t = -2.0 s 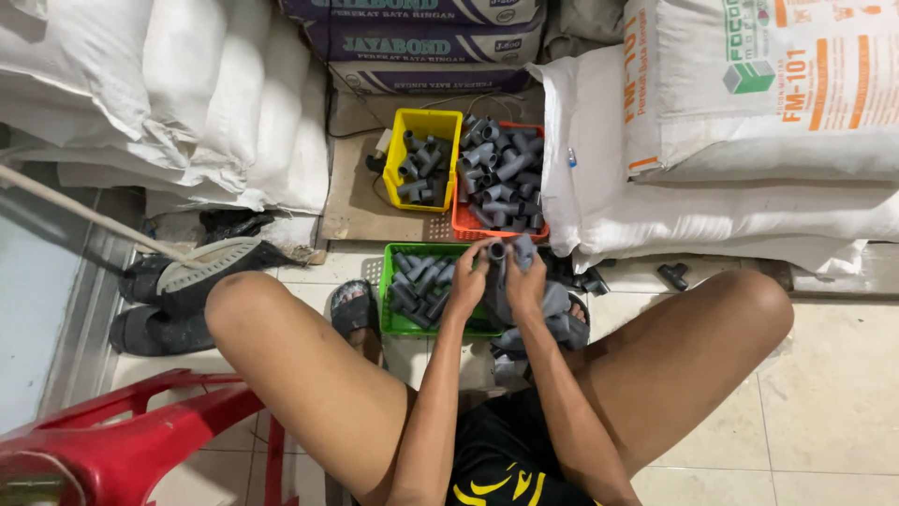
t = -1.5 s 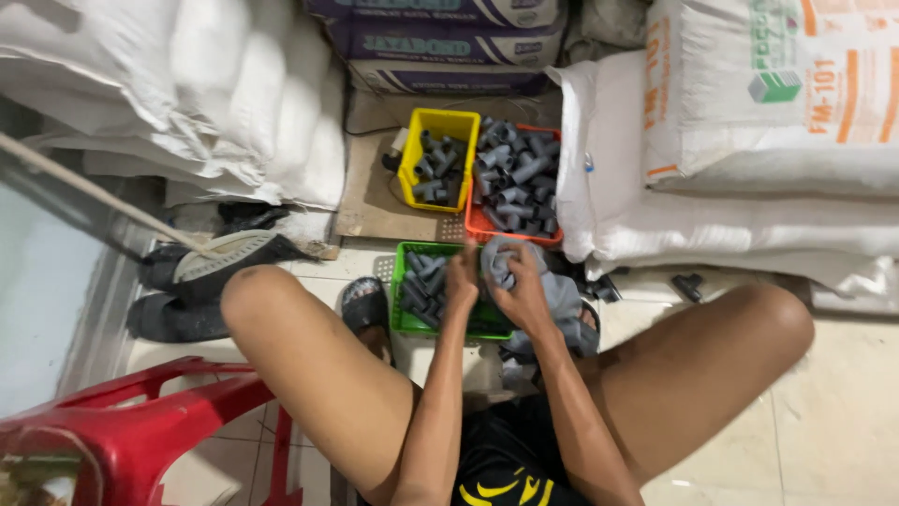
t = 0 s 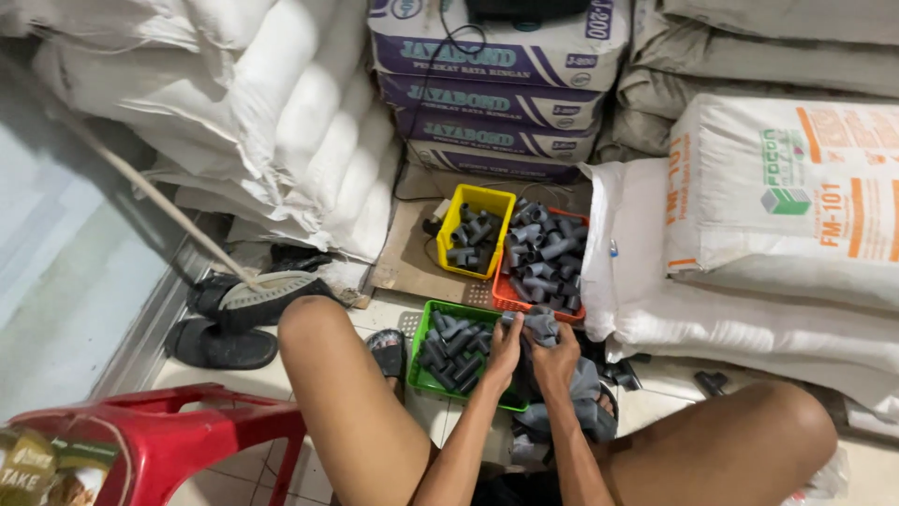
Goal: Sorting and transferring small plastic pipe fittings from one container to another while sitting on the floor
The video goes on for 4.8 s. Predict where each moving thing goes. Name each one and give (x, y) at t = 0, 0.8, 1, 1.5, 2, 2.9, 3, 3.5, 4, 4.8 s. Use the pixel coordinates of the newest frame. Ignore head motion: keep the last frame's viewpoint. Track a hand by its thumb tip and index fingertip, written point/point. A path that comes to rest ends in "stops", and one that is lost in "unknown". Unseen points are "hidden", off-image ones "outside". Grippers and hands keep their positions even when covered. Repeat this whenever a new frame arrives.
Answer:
grey cloth rag: (544, 337) (547, 346) (545, 349) (577, 350) (589, 353) (561, 364) (562, 375) (568, 323) (563, 333) (571, 320)
grey PVC tee fitting: (514, 322) (519, 329) (490, 348) (500, 336) hidden hidden hidden hidden hidden hidden
grey PVC tee fitting: hidden hidden hidden hidden hidden (559, 229) (556, 234) (543, 305) (562, 309) (554, 307)
left hand: (523, 304)/(505, 310) (519, 323)/(526, 330) (510, 327)/(507, 342) (506, 317)/(490, 327) (524, 304)/(514, 291) (567, 250)/(569, 237) (563, 240)/(565, 235) (547, 319)/(551, 295) (552, 307)/(560, 301) (556, 327)/(561, 316)
right hand: (525, 330)/(545, 325) (517, 320)/(527, 324) (508, 348)/(517, 344) (599, 320)/(603, 328) (611, 331)/(631, 336) (542, 371)/(548, 360) (549, 365)/(550, 362) (575, 324)/(573, 300) (565, 325)/(575, 315) (581, 317)/(571, 313)

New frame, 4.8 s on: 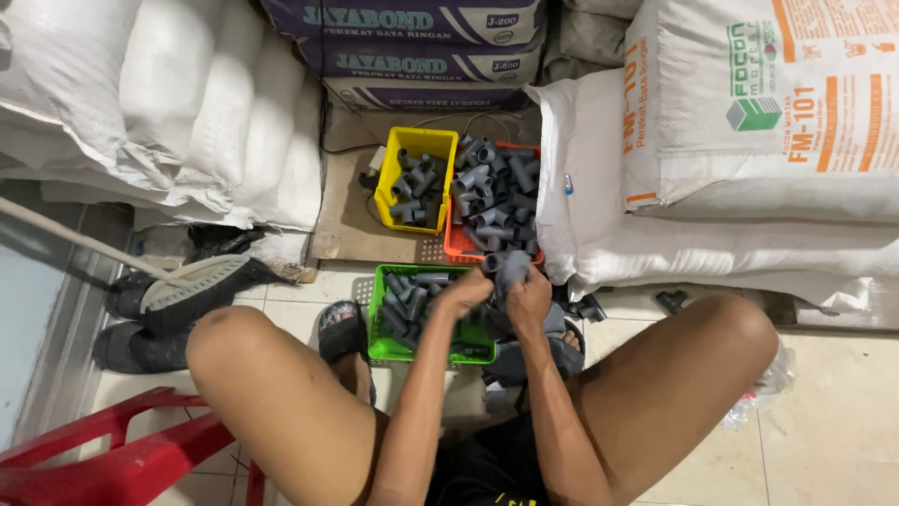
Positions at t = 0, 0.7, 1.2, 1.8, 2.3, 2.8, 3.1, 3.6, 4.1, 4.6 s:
grey cloth rag: (514, 281) (511, 284) (496, 293) (503, 290) (496, 292) (499, 291) (511, 287) (492, 279) (503, 288) (503, 296)
grey PVC tee fitting: (497, 266) (499, 254) (483, 267) (471, 257) (478, 262) (481, 263) (474, 255) (468, 255) (486, 261) (477, 274)
left hand: (502, 285)/(508, 271) (498, 250)/(503, 239) (478, 249)/(487, 266) (466, 248)/(454, 251) (472, 243)/(467, 246) (487, 255)/(474, 244) (475, 252)/(482, 241) (471, 245)/(471, 236) (483, 255)/(482, 239) (467, 243)/(470, 275)
right hand: (522, 279)/(515, 271) (516, 275)/(510, 264) (495, 286)/(491, 285) (510, 284)/(514, 266) (490, 286)/(493, 268) (506, 277)/(500, 262) (520, 280)/(518, 259) (478, 280)/(486, 268) (480, 285)/(483, 277) (510, 277)/(514, 277)

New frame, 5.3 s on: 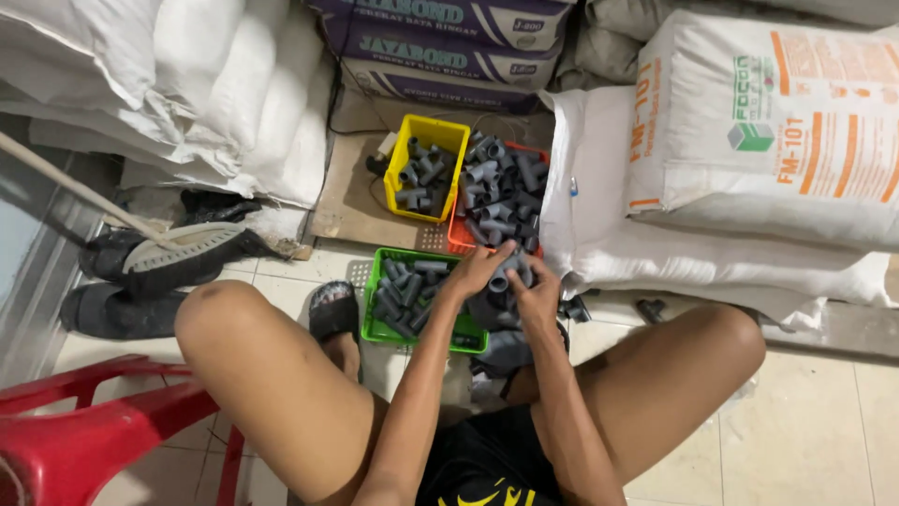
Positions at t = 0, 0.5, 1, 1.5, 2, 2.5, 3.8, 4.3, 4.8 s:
grey cloth rag: (506, 302) (522, 270) (519, 299) (505, 281) (512, 297) (488, 293) (504, 264) (489, 266) (516, 272)
grey PVC tee fitting: (506, 271) (491, 252) (508, 266) (473, 263) (496, 272) (483, 242) (478, 239) (461, 244) (498, 257)
left hand: (511, 249)/(490, 282) (505, 237)/(498, 241) (526, 256)/(524, 254) (465, 237)/(480, 245) (498, 256)/(499, 244) (463, 223)/(457, 228) (471, 237)/(479, 239) (451, 235)/(459, 239) (487, 245)/(498, 253)
right hand: (503, 275)/(512, 273) (510, 275)/(513, 260) (502, 284)/(510, 291) (487, 281)/(492, 269) (487, 284)/(495, 275) (492, 276)/(490, 262) (475, 272)/(483, 237) (463, 291)/(471, 255) (502, 286)/(516, 255)

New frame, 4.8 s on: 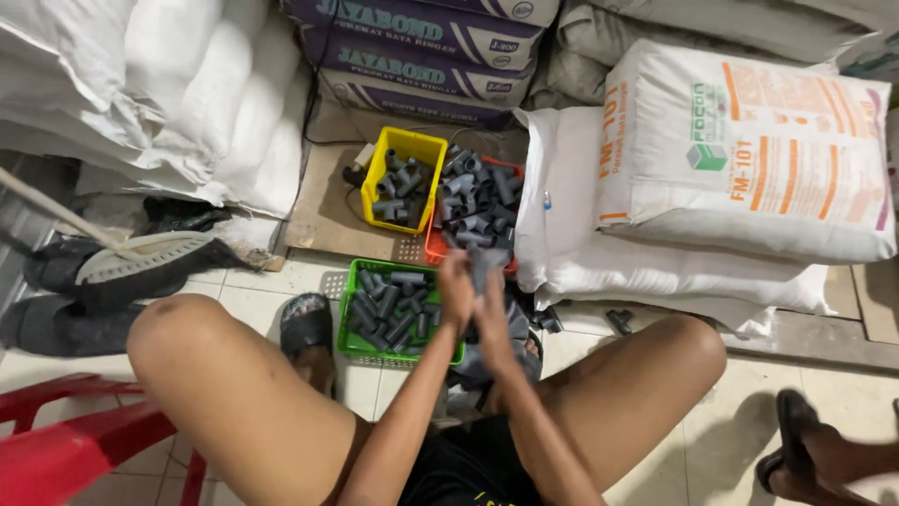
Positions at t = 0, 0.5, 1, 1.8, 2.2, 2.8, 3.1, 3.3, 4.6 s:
grey cloth rag: (492, 281) (475, 273) (492, 295) (485, 295) (485, 300) (491, 287) (492, 317) (499, 314) (505, 305)
grey PVC tee fitting: (473, 266) (487, 284) (487, 272) (469, 266) (478, 269) (478, 263) (485, 275) (493, 271) (499, 281)
left hand: (463, 253)/(474, 262) (472, 265)/(484, 264) (489, 258)/(480, 258) (490, 271)/(486, 267) (499, 269)/(498, 269) (468, 251)/(465, 263) (501, 262)/(483, 263) (505, 272)/(487, 268) (491, 271)/(498, 266)
right hand: (477, 295)/(492, 264) (499, 286)/(498, 266) (480, 293)/(487, 285) (487, 295)/(493, 278) (479, 299)/(496, 286) (472, 304)/(489, 273) (488, 301)/(516, 267) (499, 295)/(514, 279) (506, 291)/(515, 274)

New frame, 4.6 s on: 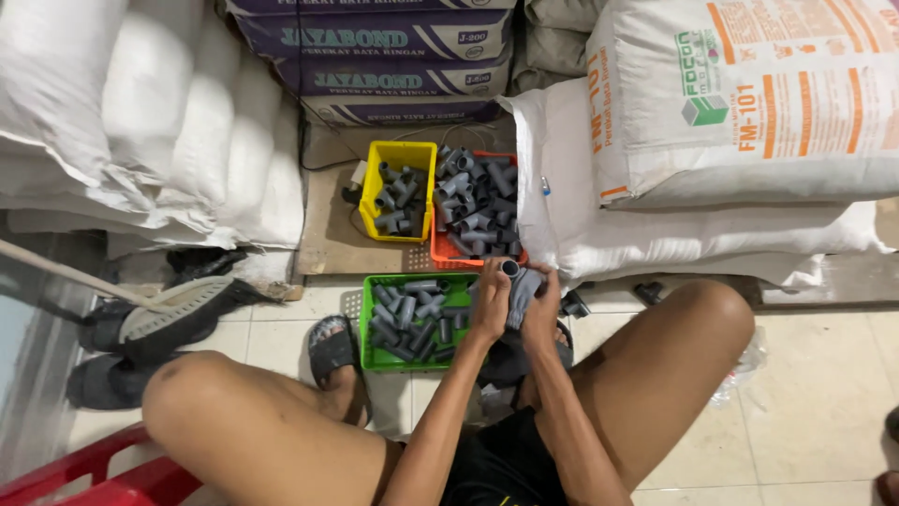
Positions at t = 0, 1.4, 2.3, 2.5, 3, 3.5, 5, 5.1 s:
grey cloth rag: (523, 298) (536, 284) (527, 276) (522, 278) (516, 283) (510, 289) (513, 280) (521, 293)
grey PVC tee fitting: hidden (464, 227) (509, 266) (506, 268) (503, 270) (503, 269) (503, 263) (516, 275)
left hand: (501, 268)/(508, 260) (491, 250)/(477, 225) (499, 255)/(509, 269) (494, 251)/(507, 257) (499, 260)/(501, 252) (498, 238)/(513, 254) (502, 267)/(508, 262) (514, 285)/(524, 261)
right hand: (521, 284)/(527, 265) (552, 277)/(549, 276) (528, 270)/(528, 275) (527, 276)/(523, 276) (512, 277)/(517, 265) (491, 260)/(509, 256) (520, 278)/(521, 285) (535, 274)/(532, 280)

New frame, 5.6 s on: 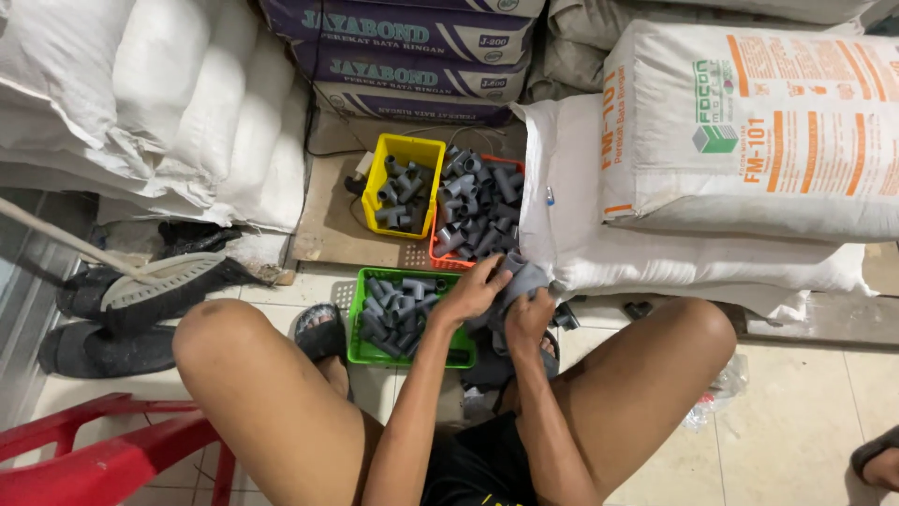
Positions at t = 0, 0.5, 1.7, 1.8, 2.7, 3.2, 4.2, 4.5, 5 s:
grey cloth rag: (518, 291) (509, 285) (510, 284) (512, 282) (501, 285) (502, 288) (502, 305) (512, 288) (499, 311)
grey PVC tee fitting: (508, 268) (500, 267) (495, 262) (502, 263) (491, 259) (491, 273) (536, 283) (514, 276) (507, 281)
left hand: (515, 273)/(512, 263) (495, 253)/(496, 259) (510, 260)/(516, 255) (516, 256)/(523, 253) (493, 257)/(501, 249) (483, 242)/(485, 238) (558, 305)/(538, 265) (534, 282)/(515, 256) (534, 270)/(528, 268)
right hand: (519, 291)/(520, 297) (513, 290)/(516, 284) (494, 289)/(508, 272) (501, 283)/(512, 270) (494, 285)/(496, 291) (495, 287)/(492, 290) (558, 267)/(534, 275) (534, 277)/(515, 292) (515, 278)/(511, 281)

